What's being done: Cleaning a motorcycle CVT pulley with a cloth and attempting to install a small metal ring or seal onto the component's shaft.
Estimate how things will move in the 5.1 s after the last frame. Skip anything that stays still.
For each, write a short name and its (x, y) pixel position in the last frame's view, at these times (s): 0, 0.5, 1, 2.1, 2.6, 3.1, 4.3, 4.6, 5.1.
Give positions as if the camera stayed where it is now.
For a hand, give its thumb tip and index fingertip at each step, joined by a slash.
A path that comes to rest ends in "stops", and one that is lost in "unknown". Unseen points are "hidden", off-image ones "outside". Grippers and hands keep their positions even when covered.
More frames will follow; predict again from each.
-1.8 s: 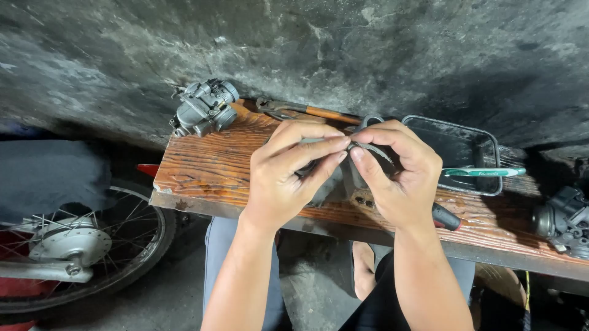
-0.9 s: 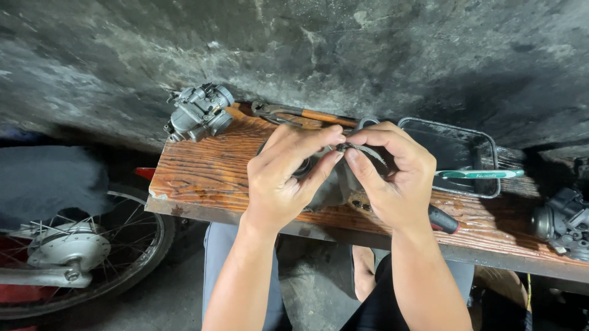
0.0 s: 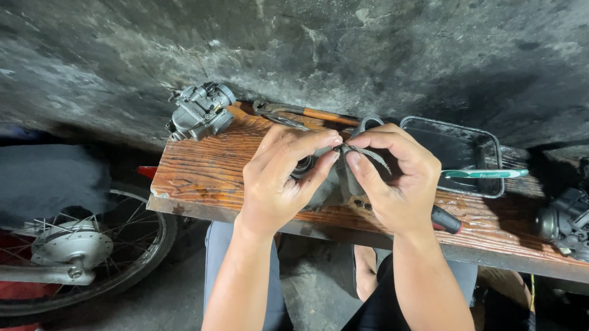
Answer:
grey cleaning cloth: (344, 173) (343, 173) (343, 172) (357, 154) (358, 157) (364, 176) (355, 149) (279, 142) (177, 87)
small metal guide pin with roller ring: (343, 148) (347, 147) (342, 155) (344, 146) (349, 154) (348, 155) (388, 135) (385, 125) (325, 151)
left hand: (337, 150)/(340, 138) (334, 149)/(343, 147) (344, 156)/(338, 154) (341, 146)/(338, 137) (349, 155)/(344, 146) (335, 157)/(346, 144) (336, 163)/(325, 141) (237, 131)/(237, 100) (193, 100)/(169, 77)
right hand: (351, 147)/(353, 145) (348, 145)/(352, 144) (346, 145)/(347, 140) (368, 132)/(356, 126) (364, 140)/(357, 152) (352, 154)/(343, 150) (394, 139)/(381, 133) (391, 132)/(382, 118) (327, 157)/(324, 144)

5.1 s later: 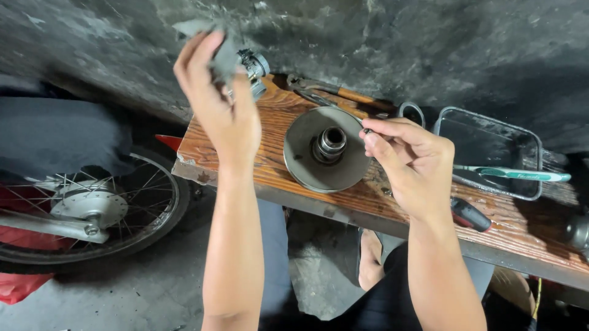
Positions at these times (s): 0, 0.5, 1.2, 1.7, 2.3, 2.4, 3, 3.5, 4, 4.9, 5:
grey cleaning cloth: (219, 48) (247, 62) (247, 60) (238, 64) stops
small metal guide pin with roller ring: (366, 131) (350, 144) (349, 147) (355, 153) (336, 162) (333, 161) hidden hidden hidden hidden hidden
left hand: (236, 63)/(216, 34) (247, 80)/(249, 56) (256, 85)/(255, 71) (337, 150)/(352, 128) (344, 146)/(333, 122) (335, 140)/(330, 120) (323, 141)/(331, 122) stops
right hand: (369, 137)/(366, 123) (353, 151)/(350, 137) (351, 153)/(349, 143) (357, 158)/(356, 148) (336, 169)/(340, 165) (333, 165)/(338, 163) (326, 158)/(330, 159) (327, 159)/(332, 159) stops

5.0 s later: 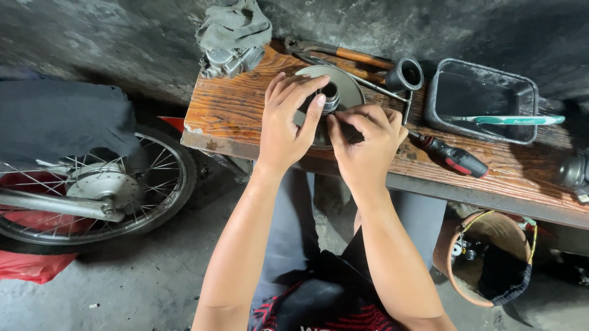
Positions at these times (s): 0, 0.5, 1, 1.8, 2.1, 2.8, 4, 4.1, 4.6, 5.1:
round steel CVT pulley with shaft: (324, 105) (324, 104) (325, 105) (325, 107) (325, 106) (324, 106) (322, 115) (324, 115) (334, 112) (329, 110)
left hand: (322, 97)/(330, 79) (324, 97)/(331, 78) (322, 94)/(330, 79) (325, 108)/(331, 77) (330, 100)/(332, 77) (348, 101)/(321, 83) (332, 114)/(322, 93) (333, 112)/(323, 93) (340, 120)/(339, 91) (311, 56)/(307, 41)
right hand: (331, 116)/(335, 120) (331, 114)/(331, 123) (331, 113)/(337, 115) (369, 116)/(366, 108) (357, 125)/(366, 109) (428, 123)/(423, 112) (398, 148)/(396, 145) (397, 145)/(395, 140) (391, 143)/(390, 139) (388, 144)/(386, 143)

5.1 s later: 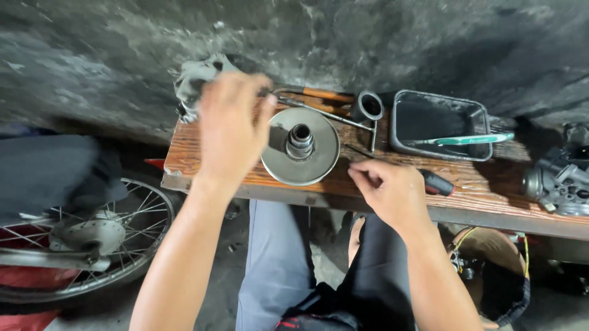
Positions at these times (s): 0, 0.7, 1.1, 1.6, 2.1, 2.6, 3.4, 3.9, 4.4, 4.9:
grey cleaning cloth: (201, 75) (161, 54) (264, 165) (279, 184) (285, 192) (267, 192) (294, 172) (305, 176) (311, 189) (308, 197)
small metal guide pin with roller ring: (351, 165) (318, 152) (293, 145) (289, 150) (285, 154) (280, 160) (273, 168) (294, 173) (303, 174) (300, 187)
left hand: (273, 99)/(268, 86) (144, 59)/(138, 53) (260, 160)/(247, 149) (257, 151)/(262, 152) (238, 166)/(259, 155) (277, 165)/(270, 147) (274, 172)/(270, 156) (296, 176)/(293, 161) (306, 179)/(302, 163) (300, 189)/(298, 177)
right hand: (355, 171)/(353, 170) (327, 152)/(315, 151) (300, 148)/(293, 146) (275, 156)/(274, 162) (286, 152)/(282, 152) (293, 157)/(290, 158) (303, 175)/(307, 157) (329, 165)/(310, 157) (321, 181)/(318, 165) (304, 171)/(300, 175)

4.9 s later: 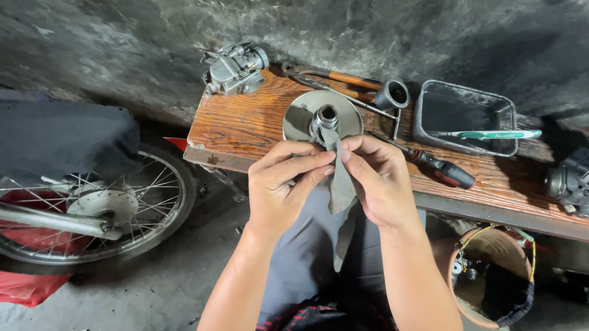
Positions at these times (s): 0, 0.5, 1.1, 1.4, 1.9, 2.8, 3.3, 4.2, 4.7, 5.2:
grey cleaning cloth: (338, 175) (321, 172) (326, 174) (326, 169) (327, 166) (310, 152) (309, 144) (306, 155) (306, 157) (305, 160)
small metal guide pin with roller ring: (333, 163) (317, 156) (322, 155) (325, 154) (329, 153) (311, 131) (310, 127) (315, 133) stops
left hand: (332, 166)/(332, 153) (319, 159)/(315, 148) (317, 157)/(323, 151) (320, 153)/(320, 146) (329, 155)/(330, 146) (306, 135)/(309, 129) (312, 132)/(307, 123) (310, 132)/(313, 123) stops
right hand: (336, 148)/(332, 152) (332, 153)/(330, 152) (329, 152)/(326, 155) (329, 153)/(325, 154) (342, 151)/(341, 155) (326, 128)/(323, 135) (329, 124)/(330, 122) (320, 132)/(318, 132) (319, 133)/(317, 132) (315, 138)/(319, 138)

